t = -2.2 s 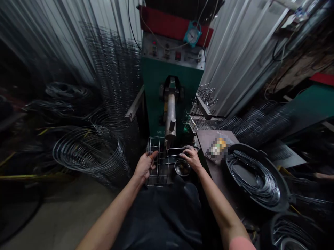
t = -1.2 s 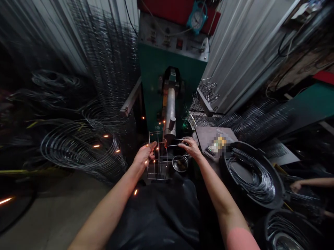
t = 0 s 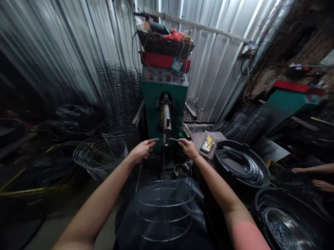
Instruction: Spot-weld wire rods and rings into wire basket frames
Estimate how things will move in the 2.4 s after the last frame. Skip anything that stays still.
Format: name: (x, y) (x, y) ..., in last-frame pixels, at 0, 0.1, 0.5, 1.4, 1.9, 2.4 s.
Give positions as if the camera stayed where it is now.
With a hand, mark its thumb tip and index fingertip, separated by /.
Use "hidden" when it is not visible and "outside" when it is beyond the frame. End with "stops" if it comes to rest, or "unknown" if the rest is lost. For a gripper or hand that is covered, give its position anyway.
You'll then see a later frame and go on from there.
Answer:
wire basket frame: (165, 198) (166, 203) (165, 203) (164, 197) (164, 194) (166, 189)
left hand: (157, 144)/(158, 141) (158, 150)/(158, 147) (159, 156)/(159, 152) (155, 150)/(161, 146) (158, 149)/(161, 148) (161, 147)/(160, 147)
right hand: (179, 143)/(176, 142) (176, 148)/(174, 147) (175, 155)/(171, 152) (174, 149)/(172, 149) (173, 148)/(171, 148) (171, 147)/(172, 149)

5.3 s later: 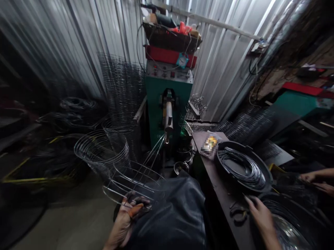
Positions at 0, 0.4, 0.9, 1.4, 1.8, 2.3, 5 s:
wire basket frame: (134, 183) (135, 193) (148, 180) (149, 172) (150, 166) (151, 162) (151, 168)
left hand: (143, 203)/(135, 193) (143, 221)/(132, 209) (154, 199)/(146, 193) (154, 185)/(148, 183) (155, 176)/(148, 176) (156, 169)/(149, 169) (150, 176)/(147, 175)
right hand: (236, 190)/(236, 192) (165, 168)/(166, 173) (174, 159)/(174, 165) (172, 152)/(171, 158) (170, 147)/(171, 151) (170, 144)/(170, 148) unknown

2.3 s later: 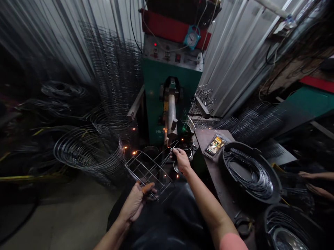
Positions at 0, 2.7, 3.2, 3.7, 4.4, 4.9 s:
wire basket frame: (149, 174) (150, 181) (146, 185) (143, 188) (151, 188) (149, 184)
left hand: (155, 185)/(147, 182) (148, 194)/(144, 189) unknown

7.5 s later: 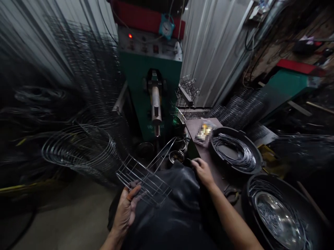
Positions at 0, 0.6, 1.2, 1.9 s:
wire basket frame: (145, 180) (140, 174) (142, 165) (144, 162)
short wire piece: (192, 160) (162, 149) (161, 141) (161, 143)
left hand: (138, 188)/(136, 184) (134, 183)/(133, 181) (135, 171)/(135, 170) (137, 164)/(136, 165)
right hand: (193, 161)/(192, 163) (163, 148)/(163, 153) (162, 140)/(162, 144) (161, 144)/(160, 147)

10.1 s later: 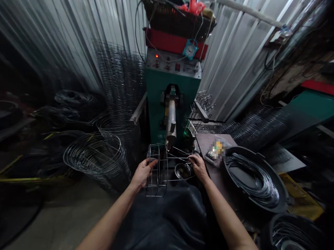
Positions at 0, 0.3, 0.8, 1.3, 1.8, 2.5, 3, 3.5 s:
wire basket frame: (157, 170) (158, 168) (159, 166) (158, 166) (157, 167) (159, 162) stops
U-shaped wire rod: (184, 156) (183, 154) (182, 151) (182, 150) (191, 161) (185, 162) (181, 157) (180, 153)
left hand: (158, 161)/(156, 161) (160, 158)/(157, 158) (161, 155)/(158, 156) (161, 153)/(157, 155) (162, 153)/(158, 154) (161, 153)/(158, 154) (161, 153)/(157, 154) (161, 150)/(158, 150)
right hand: (189, 158)/(188, 159) (188, 156)/(187, 155) (188, 153)/(187, 154) (188, 152)/(186, 152) (202, 161)/(198, 156) (193, 165)/(191, 163) (183, 155)/(181, 155) (183, 151)/(181, 152)

